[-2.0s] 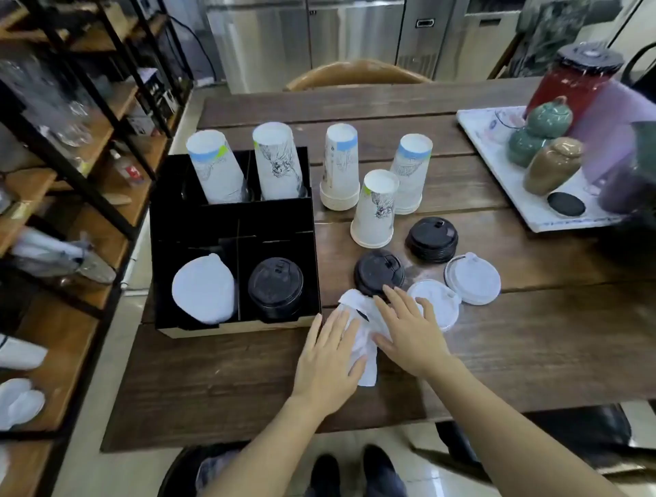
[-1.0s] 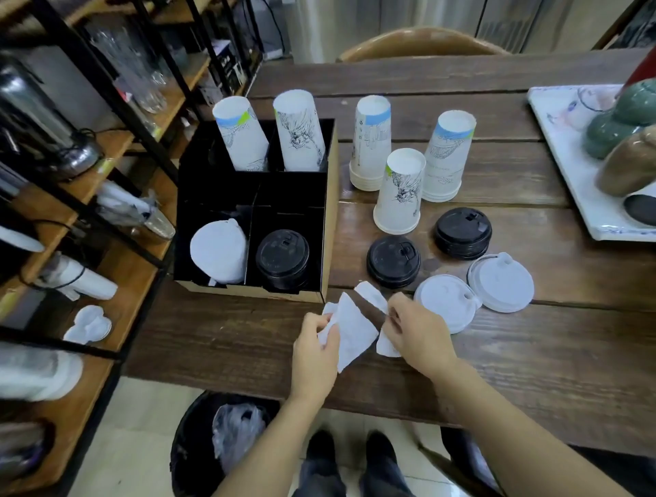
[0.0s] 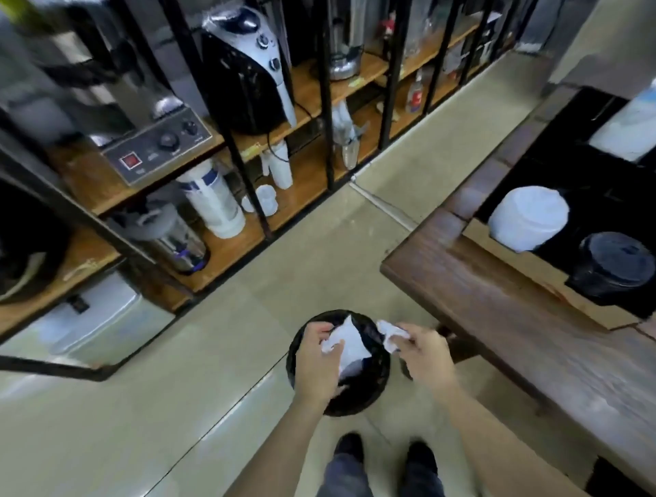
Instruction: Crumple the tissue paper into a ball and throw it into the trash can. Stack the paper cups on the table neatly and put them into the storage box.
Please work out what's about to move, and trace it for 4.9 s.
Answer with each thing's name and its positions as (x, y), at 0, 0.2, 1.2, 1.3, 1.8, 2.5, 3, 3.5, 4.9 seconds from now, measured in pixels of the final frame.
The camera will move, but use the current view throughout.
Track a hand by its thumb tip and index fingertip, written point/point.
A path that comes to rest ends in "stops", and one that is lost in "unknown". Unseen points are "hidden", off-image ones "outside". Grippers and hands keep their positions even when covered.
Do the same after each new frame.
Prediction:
white tissue paper: (347, 343) (326, 350) (325, 351) (325, 351) hidden hidden hidden hidden hidden
small white tissue paper: (390, 333) (366, 328) (337, 348) (337, 348) hidden hidden hidden hidden hidden
left hand: (339, 341)/(336, 328) (317, 349)/(319, 342) (324, 334)/(307, 315) (319, 316)/(300, 295) (365, 181)/(339, 144) outside outside outside outside
right hand: (398, 340)/(393, 350) (367, 334)/(371, 335) (331, 339)/(336, 307) (325, 324)/(330, 287) (394, 194)/(421, 110) outside outside outside outside

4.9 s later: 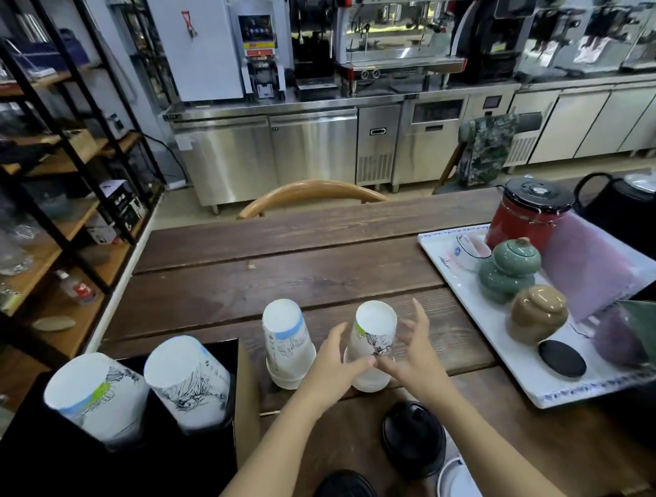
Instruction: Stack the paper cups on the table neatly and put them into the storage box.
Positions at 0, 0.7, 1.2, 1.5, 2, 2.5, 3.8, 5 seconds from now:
paper cup stack with green patch and black drawing: (372, 340) (373, 280) (351, 275) (349, 317) (354, 343) (359, 276) (315, 344) (150, 284)
paper cup stack with blue band: (371, 380) (371, 380) (371, 380) (371, 380) (345, 380) hidden hidden hidden
paper cup stack with blue band: (288, 343) (288, 343) (288, 343) (288, 343) (288, 343) (288, 343) (318, 392) (169, 394)
left hand: (375, 358)/(355, 321) (370, 308)/(346, 259) (340, 294)/(340, 268) (345, 314)/(348, 306) (328, 330)/(342, 339) (315, 277)/(328, 273) (290, 333)/(317, 352) (42, 312)/(119, 294)
right hand: (366, 363)/(405, 301) (342, 316)/(366, 278) (326, 315)/(348, 275) (336, 352)/(353, 312) (342, 394)/(357, 341) (329, 335)/(351, 275) (329, 333)/(312, 353) (143, 295)/(160, 318)

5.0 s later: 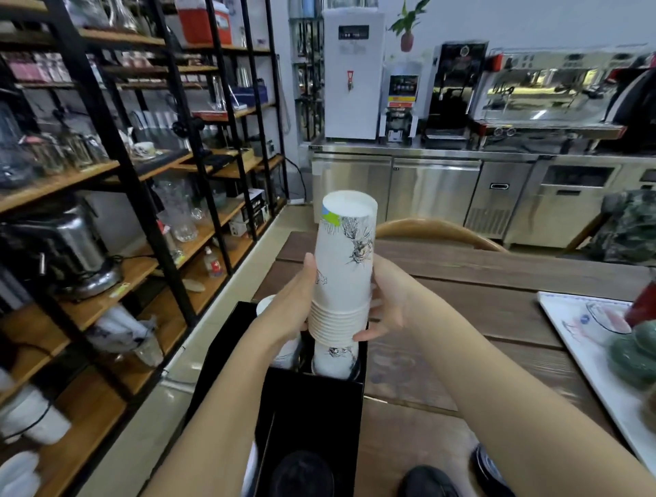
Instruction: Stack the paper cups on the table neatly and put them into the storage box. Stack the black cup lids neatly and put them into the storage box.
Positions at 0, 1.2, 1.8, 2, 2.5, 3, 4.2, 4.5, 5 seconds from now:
paper cup stack with green patch and black drawing: (344, 256) (339, 310) stops
paper cup stack with blue band: (337, 334) (335, 371) hidden hidden hidden hidden hidden hidden hidden
stack of black cup lids: (427, 484) (427, 484) (427, 484) (427, 484) outside (486, 459) (503, 461) (490, 453) (433, 397)
stack of black cup lids: (487, 471) (487, 471) (487, 471) (487, 471) (487, 471) (487, 471) (508, 490) (494, 485) (414, 487)
left hand: (314, 250)/(331, 257) (340, 322)/(321, 284) outside/(408, 434) outside/(386, 461) outside (479, 461)/(463, 455) (516, 449)/(498, 448) (499, 440)/(480, 440) (432, 384)/(405, 378)
right hand: (345, 261)/(340, 282) (340, 340)/(356, 299) (429, 473)/(444, 437) outside/(464, 470) outside/(441, 490) (509, 465)/(512, 451) (507, 451)/(521, 465) (495, 447)/(508, 446) (444, 401)/(443, 381)

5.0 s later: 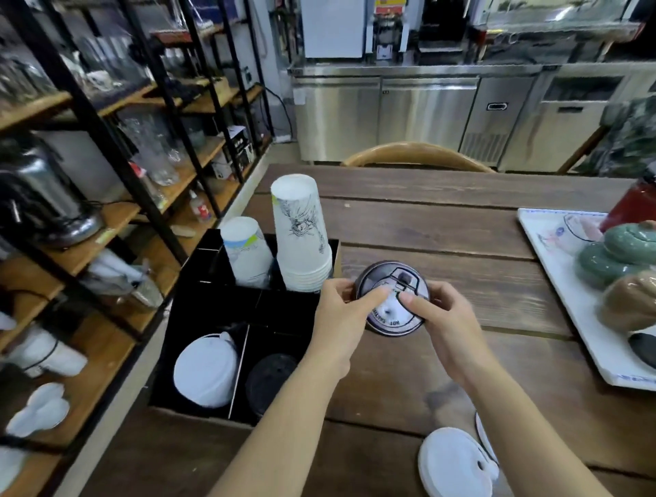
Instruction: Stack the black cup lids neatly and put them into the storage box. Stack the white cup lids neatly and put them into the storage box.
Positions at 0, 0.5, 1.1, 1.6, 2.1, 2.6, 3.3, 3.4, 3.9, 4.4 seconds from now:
stack of black cup lids: (391, 297) (276, 348) (267, 375) (268, 381) stops
stack of black cup lids: (378, 377) (221, 407) hidden hidden hidden hidden hidden hidden hidden hidden
stack of white cup lids: (455, 465) (455, 465) (455, 465) (455, 465) (455, 465) (461, 471) (520, 426) stops
left hand: (389, 285)/(364, 282) (269, 328)/(272, 340) (259, 356)/(253, 377) (263, 328)/(262, 318) (436, 445)/(421, 398) (445, 466)/(446, 446) (505, 416)/(502, 413) (503, 420)/(504, 420) (508, 414)/(504, 409) (510, 427)/(498, 423)
right hand: (397, 296)/(402, 284) (281, 336)/(293, 337) (273, 363)/(297, 355) (336, 344)/(350, 346) (460, 445)/(483, 446) (456, 494)/(470, 458) (541, 421)/(542, 413) (535, 423)/(537, 414) (535, 419)/(529, 412) (527, 409)/(513, 405)

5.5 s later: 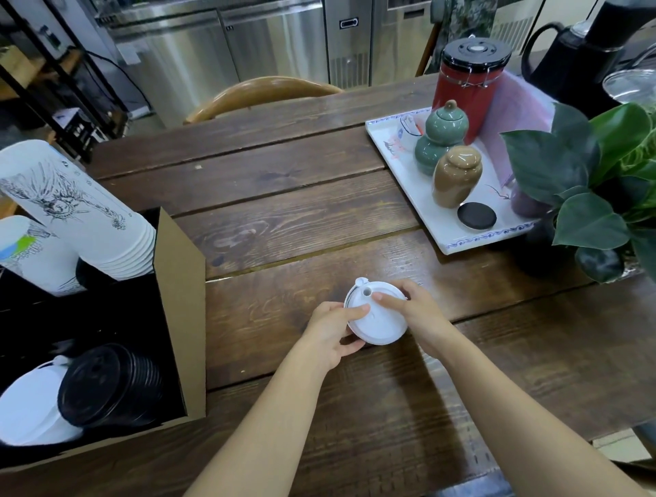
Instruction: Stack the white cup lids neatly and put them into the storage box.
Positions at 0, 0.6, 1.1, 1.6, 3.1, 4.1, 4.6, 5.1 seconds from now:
stack of white cup lids: (376, 312) (288, 284) outside outside outside stops
left hand: (372, 311)/(361, 307) (281, 277)/(276, 272) outside outside outside (65, 241)/(31, 195) outside outside
right hand: (371, 292)/(376, 285) (289, 259)/(294, 248) outside/(13, 319) outside/(12, 379) (66, 242)/(60, 215) (86, 254)/(119, 184) (21, 297)/(11, 243) (12, 327)/(31, 241)

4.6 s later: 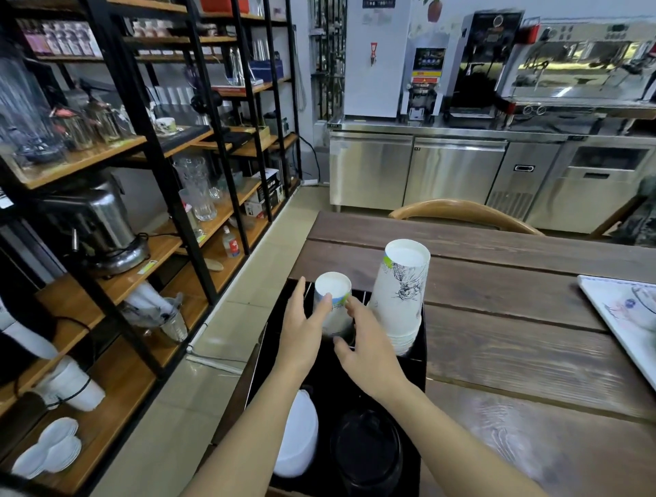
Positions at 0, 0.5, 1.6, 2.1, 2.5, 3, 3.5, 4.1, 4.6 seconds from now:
stack of black cup lids: (367, 447) (367, 447) (368, 446) (376, 447) (371, 449) (368, 452) (354, 471) stops
stack of white cup lids: (297, 430) (297, 430) (297, 430) (297, 430) (297, 430) (297, 430) (297, 430) (285, 423) (284, 423)
left hand: (330, 294)/(306, 272) (342, 305)/(318, 277) (356, 408)/(340, 381) (361, 430)/(355, 398) (354, 430)/(349, 408) (351, 431)/(341, 405) (260, 408)/(249, 386) (263, 418)/(264, 402) (263, 407)/(263, 412)
right hand: (336, 341)/(340, 294) (320, 361)/(340, 294) (369, 414)/(394, 408) (388, 437)/(392, 459) (383, 433)/(396, 460) (376, 429)/(398, 449) (309, 392)/(316, 380) (308, 404)/(316, 401) (308, 397)/(315, 398)

